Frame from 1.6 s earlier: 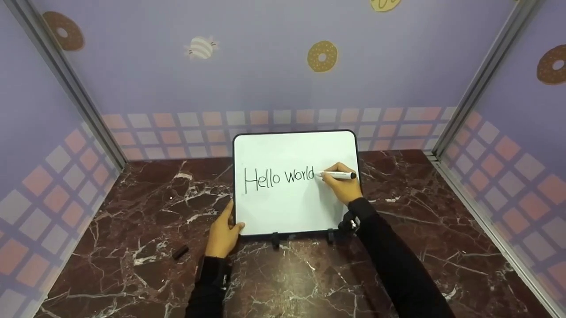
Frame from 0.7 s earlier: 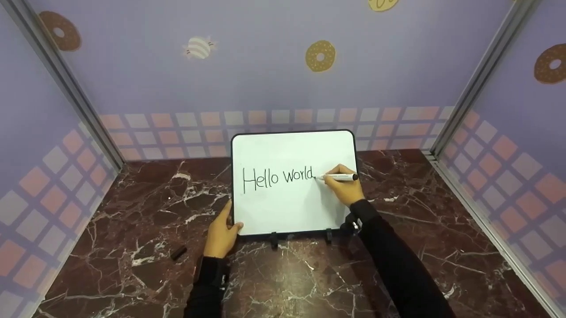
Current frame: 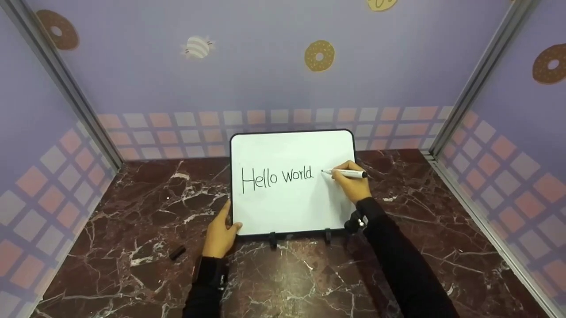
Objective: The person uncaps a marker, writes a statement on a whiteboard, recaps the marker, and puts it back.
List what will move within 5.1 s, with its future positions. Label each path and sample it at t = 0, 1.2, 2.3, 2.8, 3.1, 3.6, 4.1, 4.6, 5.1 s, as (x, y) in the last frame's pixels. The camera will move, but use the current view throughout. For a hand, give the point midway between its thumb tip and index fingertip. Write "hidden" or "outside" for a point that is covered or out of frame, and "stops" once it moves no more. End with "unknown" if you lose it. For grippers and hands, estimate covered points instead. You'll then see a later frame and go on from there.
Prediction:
white whiteboard marker: (348, 173) (343, 168) (345, 176) (344, 178) (344, 178) (346, 178) (347, 184) (336, 199) (334, 215)
right hand: (330, 169) (328, 164) (328, 172) (328, 175) (328, 175) (329, 175) (329, 180) (318, 194) (316, 209)

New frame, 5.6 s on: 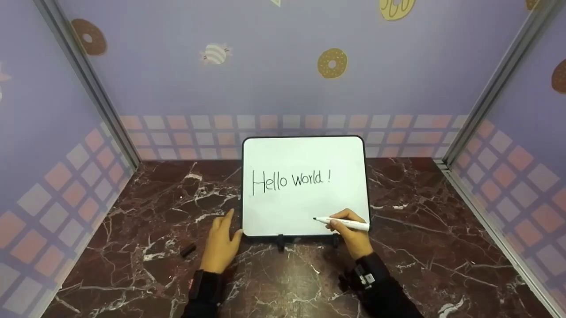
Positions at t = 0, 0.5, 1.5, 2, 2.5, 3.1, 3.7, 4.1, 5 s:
white whiteboard marker: (344, 223) (345, 224) (346, 224) (344, 225) (337, 228) (326, 235) stops
black marker cap: (187, 250) (192, 249) (201, 246) (234, 233) (271, 233) (288, 235) stops
left hand: (233, 214) (196, 224) (198, 240) (237, 229) (271, 231) (290, 234) (294, 236) stops
right hand: (327, 216) (329, 217) (331, 218) (327, 219) (321, 224) (310, 232) (308, 234) (314, 230) (316, 232)

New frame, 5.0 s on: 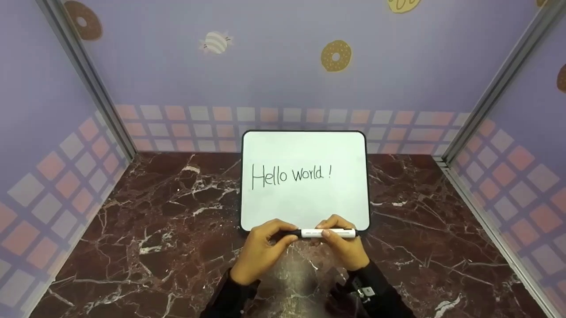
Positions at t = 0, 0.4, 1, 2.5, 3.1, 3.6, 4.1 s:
white whiteboard marker: (325, 233) (327, 233) (324, 235) (339, 226) (407, 202) (413, 207) (416, 214)
black marker cap: (292, 233) (294, 234) (291, 234) (309, 215) (387, 183) (401, 195) (404, 201)
left hand: (295, 231) (297, 232) (294, 232) (273, 223) (238, 218) (229, 223) (226, 228)
right hand: (317, 229) (317, 229) (313, 229) (336, 224) (403, 200) (414, 204) (415, 212)

